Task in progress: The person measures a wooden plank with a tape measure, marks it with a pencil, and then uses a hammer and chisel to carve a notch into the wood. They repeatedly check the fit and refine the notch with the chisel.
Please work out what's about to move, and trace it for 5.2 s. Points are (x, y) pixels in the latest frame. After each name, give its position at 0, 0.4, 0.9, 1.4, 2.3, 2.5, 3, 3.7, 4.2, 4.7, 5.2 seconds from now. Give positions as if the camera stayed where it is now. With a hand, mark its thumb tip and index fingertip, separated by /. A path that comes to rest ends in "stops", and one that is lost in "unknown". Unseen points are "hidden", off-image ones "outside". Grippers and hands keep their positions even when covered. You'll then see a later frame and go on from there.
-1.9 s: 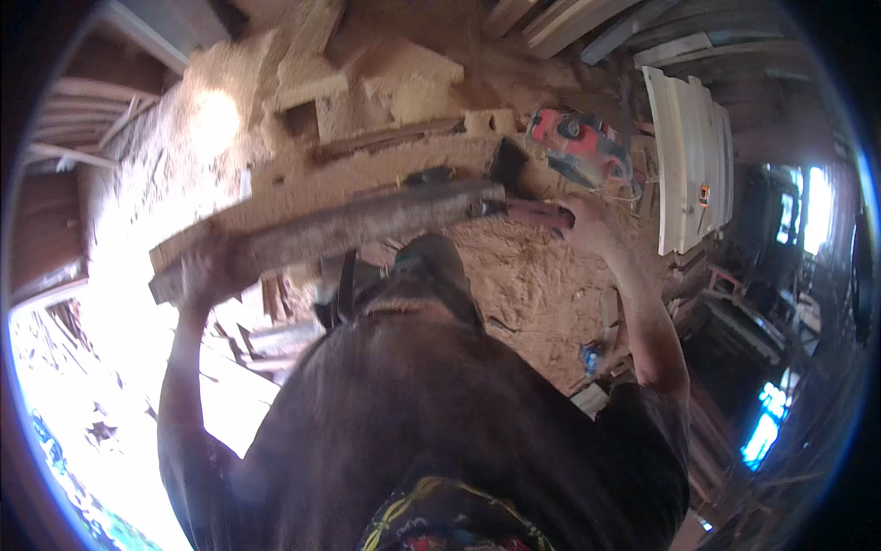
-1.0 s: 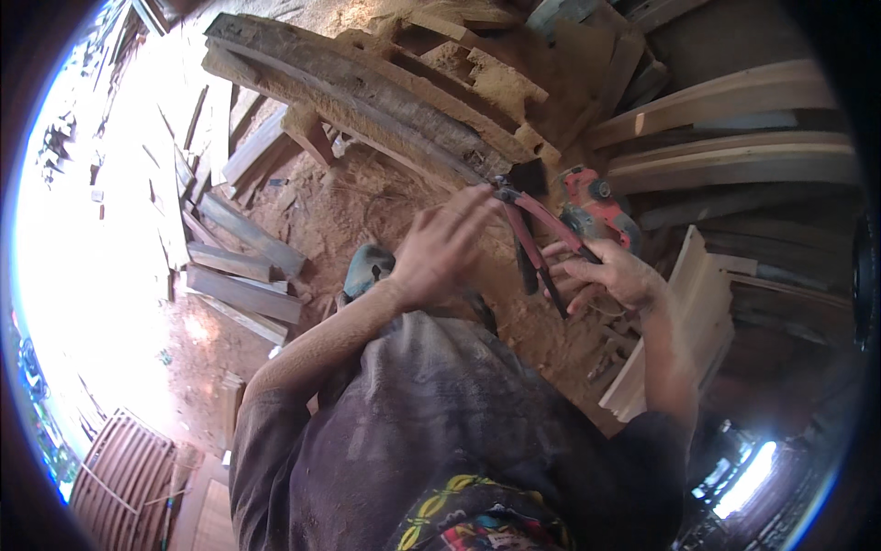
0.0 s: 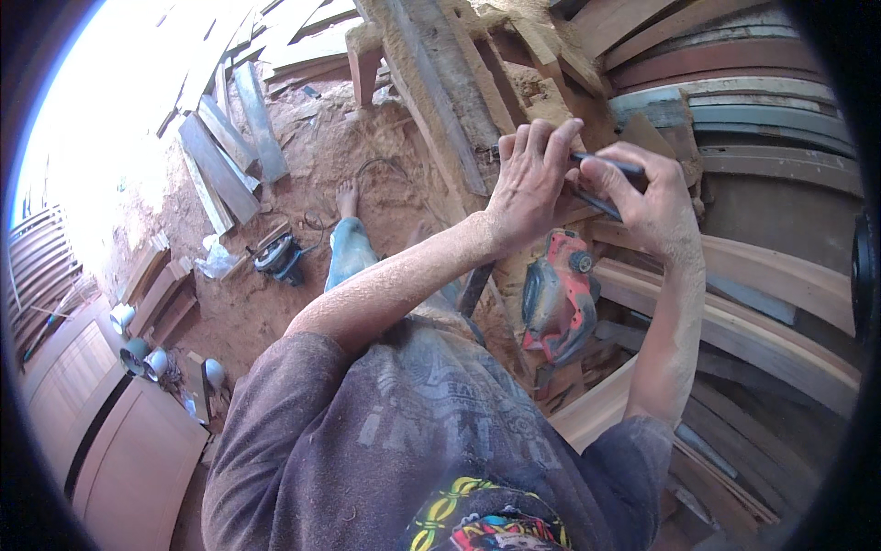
red-handled pincers: (567, 175) (567, 141) (567, 128) (543, 112) (481, 72) (486, 78) (491, 77) (574, 145) (529, 90) (470, 68) (474, 65)
left hand: (561, 185)/(573, 120) (570, 167)/(560, 86) (563, 156)/(553, 77) (556, 142)/(536, 83) (533, 90)/(477, 40) (528, 99)/(476, 55) (526, 92)/(483, 52) (586, 172)/(579, 93) (559, 112)/(530, 68) (502, 68)/(480, 49) (512, 63)/(478, 38)
right hand: (587, 162)/(591, 168) (584, 102)/(582, 123) (611, 109)/(596, 75) (577, 83)/(554, 50) outside/(455, 20) outside/(463, 25) outside/(463, 23) (624, 119)/(633, 82) (524, 7)/(513, 21) outside/(433, 12) outside/(450, 13)

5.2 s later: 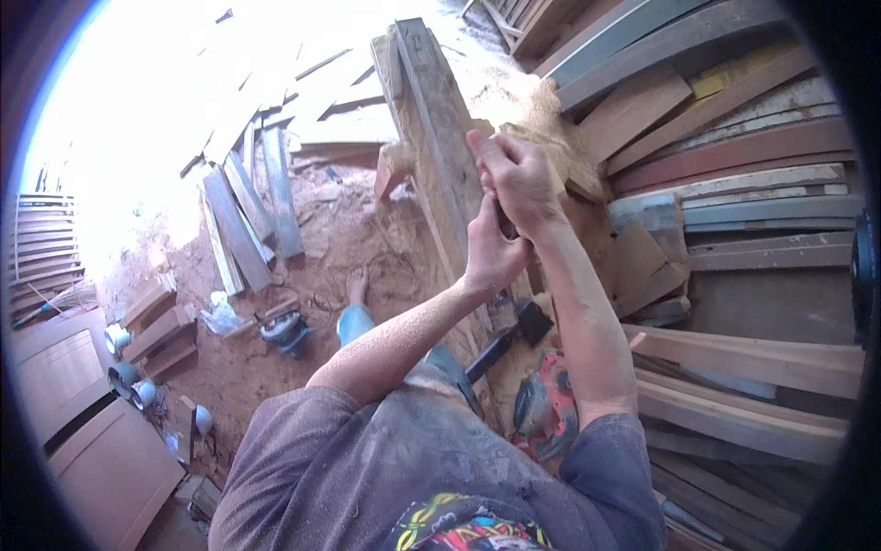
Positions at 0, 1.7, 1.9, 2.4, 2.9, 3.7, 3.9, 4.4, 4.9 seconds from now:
red-handled pincers: (504, 220) (532, 315) (528, 318) (526, 324) (523, 317) (517, 363) (508, 369) (487, 397) (515, 363)
weathered wooden beam: (449, 145) (449, 145) (449, 145) (449, 145) (449, 145) (455, 152) (452, 164) (451, 169) (459, 158)
left hand: (535, 217)/(509, 184) (554, 364)/(601, 323) (549, 368)/(595, 332) (538, 380)/(594, 333) (528, 381)/(591, 341) (421, 143)/(457, 127) (414, 140)/(451, 124) (417, 135)/(448, 120) (425, 139)/(458, 123)
right hand: (475, 135)/(492, 169) (574, 370)/(599, 341) (571, 374)/(596, 345) (566, 380)/(591, 351) (563, 372)/(591, 346) (541, 405)/(555, 393) (524, 422)/(543, 405) (484, 429)/(524, 421) (532, 405)/(563, 390)

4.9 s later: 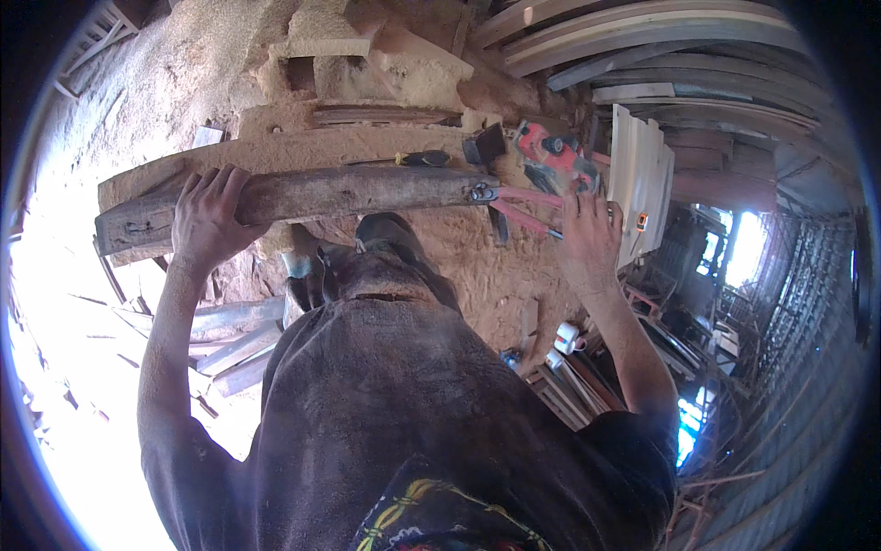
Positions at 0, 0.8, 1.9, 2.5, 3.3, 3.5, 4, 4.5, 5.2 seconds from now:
red-handled pincers: (524, 208) (515, 226) (522, 209) (551, 211) (535, 202) (536, 201) (534, 208) (536, 225) (512, 257)
weathered wooden beam: (300, 194) (308, 230) (303, 192) (302, 199) (295, 202) (293, 204) (292, 207) (298, 219) (307, 241)
left hand: (255, 216)/(243, 176) (242, 244)/(228, 196) (251, 223)/(238, 173) (254, 230)/(241, 177) (266, 227)/(246, 177) (268, 231)/(250, 179) (266, 237)/(250, 182) (256, 246)/(241, 186) (240, 250)/(227, 204)
right hand: (566, 218)/(574, 191) (556, 233)/(560, 218) (558, 218)/(559, 186) (583, 232)/(580, 190) (577, 221)/(572, 197) (593, 218)/(575, 192) (576, 230)/(561, 193) (560, 246)/(570, 226) (540, 267)/(540, 249)

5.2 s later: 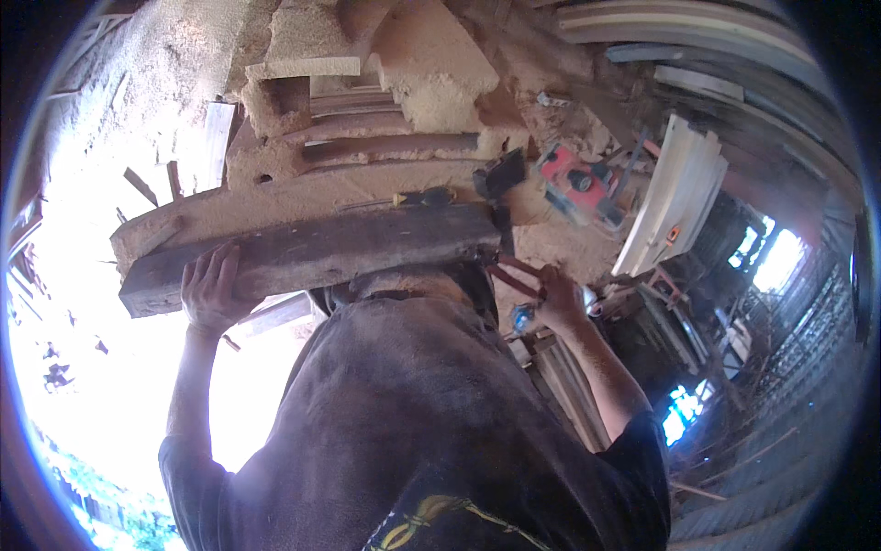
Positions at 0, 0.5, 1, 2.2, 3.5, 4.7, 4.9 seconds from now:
red-handled pincers: (515, 273) (506, 255) (540, 247) (529, 256) (513, 246) (575, 240) (570, 219)
weathered wooden beam: (314, 252) (313, 242) (303, 232) (301, 243) (315, 244) (357, 255) (357, 255)
left hand: (251, 278)/(231, 244) (250, 275)/(230, 241) (250, 257)/(230, 223) (257, 266)/(235, 231) (247, 275)/(227, 241) (574, 238)/(583, 215) (569, 219)/(575, 204)
right hand: (540, 288)/(544, 271) (532, 272)/(535, 261) (570, 280)/(567, 242) (573, 273)/(581, 248) (544, 257)/(548, 243) (603, 237)/(602, 229) (621, 275)/(624, 210)

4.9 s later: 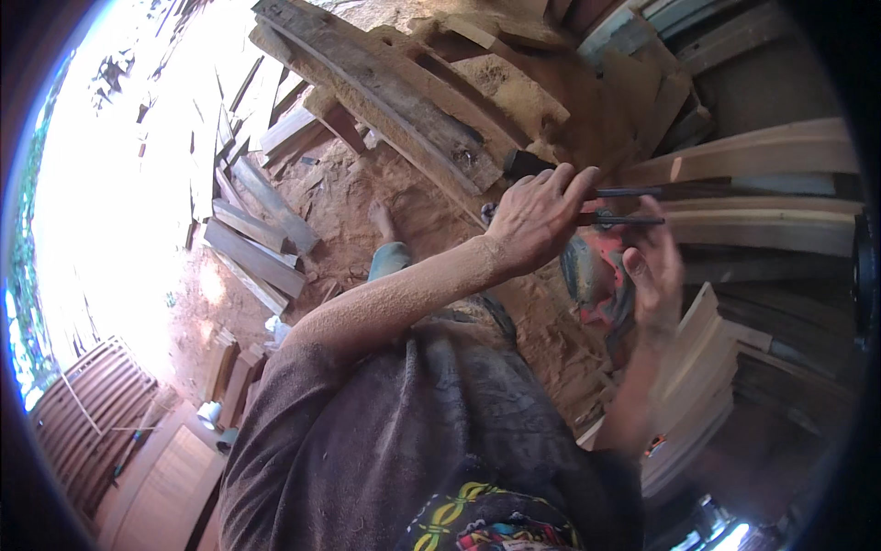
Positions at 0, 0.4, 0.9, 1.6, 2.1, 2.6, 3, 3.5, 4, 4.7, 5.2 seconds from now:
red-handled pincers: (581, 208) (582, 157) (546, 127) (483, 108) (448, 90) (450, 92) (439, 74) (414, 57) (529, 99) (465, 78) (430, 75)
left hand: (580, 221)/(593, 172) (579, 166)/(584, 118) (548, 137)/(526, 73) (514, 106)/(462, 84) (481, 86)/(435, 73) (473, 80)/(419, 60) (468, 68)/(411, 44) (449, 51)/(404, 46) (552, 96)/(515, 43) (495, 79)/(455, 61) (449, 55)/(396, 41)
right hand: (631, 249)/(644, 194) (613, 149)/(603, 124) (577, 149)/(560, 82) (469, 83)/(436, 68) (396, 14)/(403, 44) (394, 15)/(403, 44) (395, 19)/(401, 40) (381, 18)/(386, 33) (559, 45)/(559, 9) (419, 0)/(413, 18) (362, 21)/(383, 38)

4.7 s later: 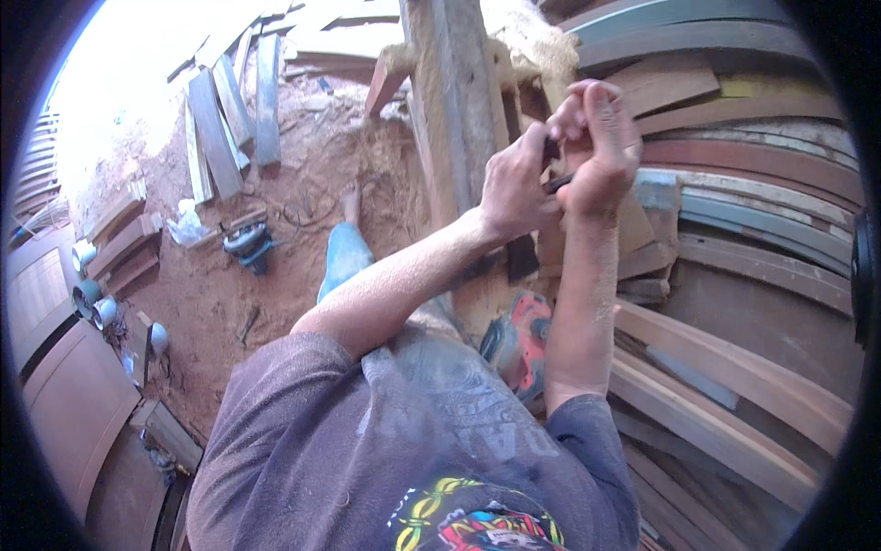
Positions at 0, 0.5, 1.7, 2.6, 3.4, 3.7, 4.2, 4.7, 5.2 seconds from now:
red-handled pincers: (553, 168) (523, 134) (569, 164) (569, 210) (561, 210) (548, 173) (512, 138) (513, 147) (562, 149)
left hand: (566, 181)/(552, 142) (549, 131)/(523, 81) (561, 191)/(564, 134) (572, 229)/(578, 151) (571, 225)/(566, 162) (571, 187)/(546, 151) (547, 146)/(524, 111) (542, 158)/(521, 129) (560, 170)/(552, 137)
right hand: (598, 94)/(574, 96) (520, 43)/(521, 72) (596, 120)/(606, 95) (609, 199)/(655, 145) (610, 182)/(624, 136) (594, 93)/(565, 101) (525, 44)/(520, 76) (532, 59)/(523, 89) (588, 82)/(570, 71)

